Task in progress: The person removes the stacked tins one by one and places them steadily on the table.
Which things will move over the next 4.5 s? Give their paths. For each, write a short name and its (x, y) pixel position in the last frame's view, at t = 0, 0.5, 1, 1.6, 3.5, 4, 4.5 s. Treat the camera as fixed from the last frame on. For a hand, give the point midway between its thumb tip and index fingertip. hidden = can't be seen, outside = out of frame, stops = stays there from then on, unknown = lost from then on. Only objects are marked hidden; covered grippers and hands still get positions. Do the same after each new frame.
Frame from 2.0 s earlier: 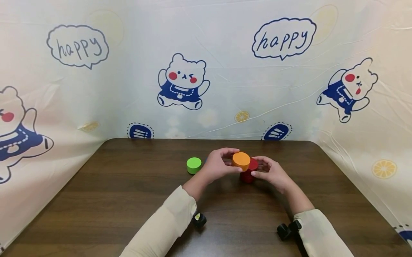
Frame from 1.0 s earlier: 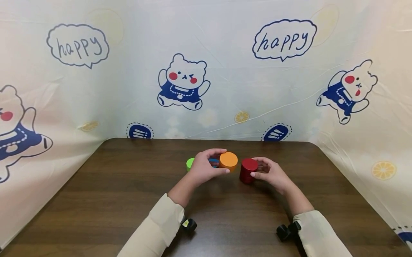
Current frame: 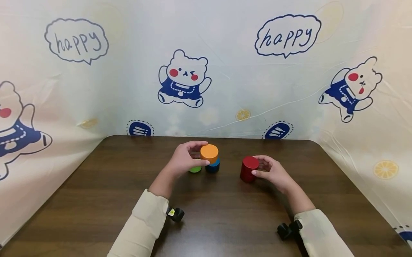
orange round tin: (209, 153) (203, 153) (198, 154) (190, 154) (174, 164) stops
left hand: (203, 153) (196, 153) (190, 153) (184, 153) (167, 164) (167, 161) (168, 155)

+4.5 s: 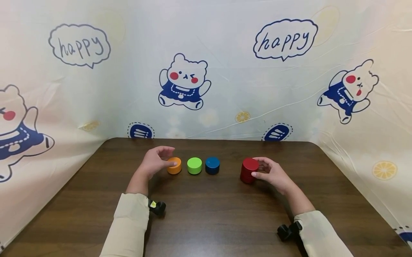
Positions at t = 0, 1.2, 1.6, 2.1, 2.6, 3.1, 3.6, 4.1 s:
left hand: (169, 157) (183, 155) (192, 158) (202, 162) (211, 165) (223, 165) (234, 166) (240, 164)

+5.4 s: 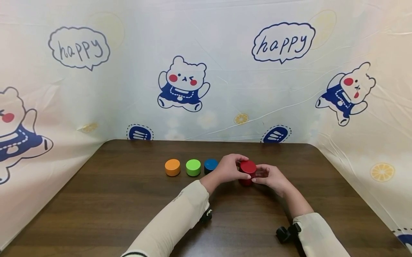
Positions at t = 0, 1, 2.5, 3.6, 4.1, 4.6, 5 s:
red round tin: (248, 169) (244, 170) (231, 168) (214, 167) (203, 164) (197, 163) (188, 161)
left hand: (243, 168) (240, 168) (226, 168) (209, 166) (199, 164) (191, 162) (183, 160)

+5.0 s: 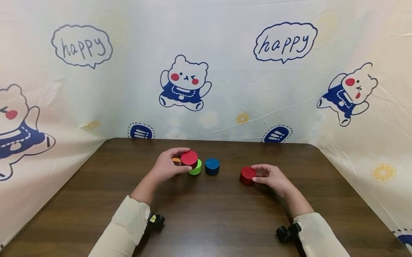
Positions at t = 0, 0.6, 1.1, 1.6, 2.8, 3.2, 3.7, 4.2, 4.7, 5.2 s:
red round tin: (189, 160) (176, 156) (167, 156) (159, 155) (152, 167) stops
left hand: (184, 159) (171, 155) (161, 154) (152, 154) (146, 165) (147, 165) stops

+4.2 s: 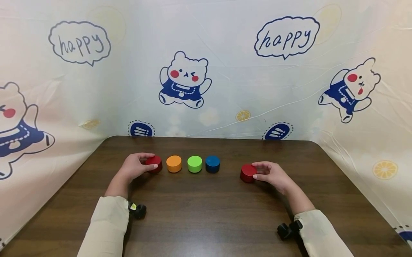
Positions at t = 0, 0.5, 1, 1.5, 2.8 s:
red round tin: (248, 173) (248, 172) (243, 171) (240, 168) (232, 164)
right hand: (247, 171) (247, 170) (242, 168) (238, 166) (230, 163)

